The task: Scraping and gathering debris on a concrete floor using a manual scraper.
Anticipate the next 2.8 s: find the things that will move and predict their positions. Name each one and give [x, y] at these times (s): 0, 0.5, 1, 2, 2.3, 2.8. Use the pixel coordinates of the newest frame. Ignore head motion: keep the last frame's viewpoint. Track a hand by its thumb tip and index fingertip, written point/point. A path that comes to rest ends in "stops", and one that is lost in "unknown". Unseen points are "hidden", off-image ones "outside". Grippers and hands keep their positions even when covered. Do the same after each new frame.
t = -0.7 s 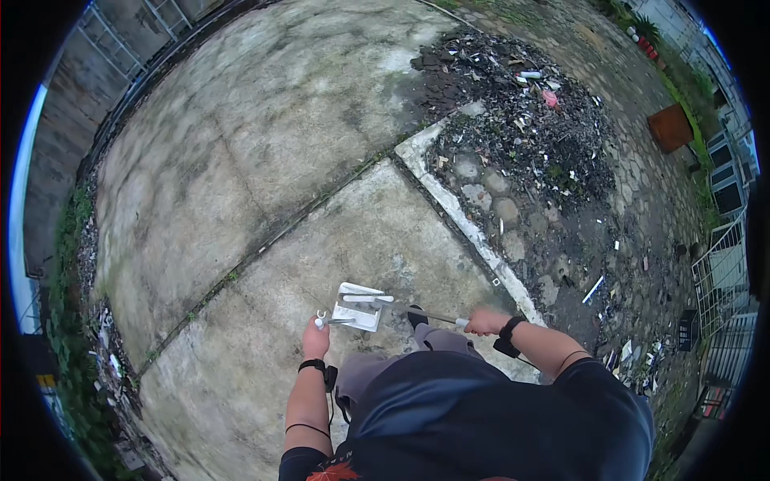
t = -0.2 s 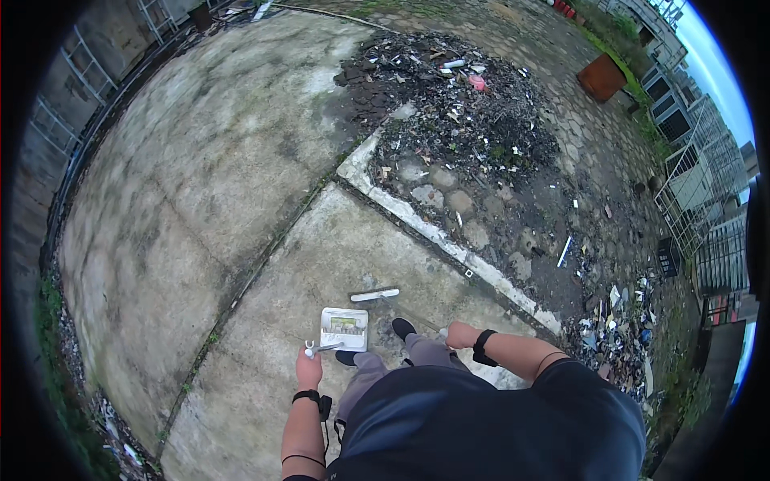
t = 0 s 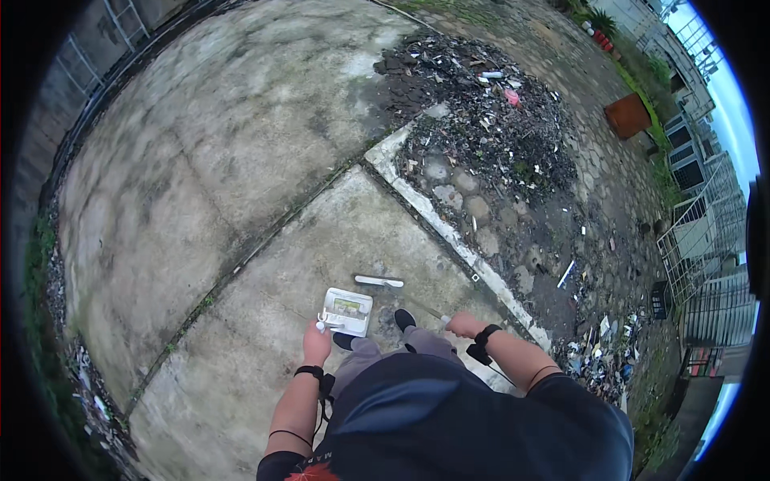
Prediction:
white long-handled dustpan: [346, 311] [324, 278] [333, 253] [249, 266] [220, 285] [195, 285]
long-handled scraper broom with white head: [379, 281] [390, 195] [336, 235] [279, 233] [224, 274] [215, 192]
left hand: [327, 329]/[321, 322] [309, 306]/[303, 298] [318, 280]/[309, 270] [241, 290]/[234, 285] [220, 308]/[215, 303] [197, 305]/[192, 304]
right hand: [453, 333]/[456, 332] [448, 283]/[452, 286] [415, 274]/[423, 277] [359, 245]/[361, 242] [299, 246]/[302, 246] [266, 213]/[269, 214]

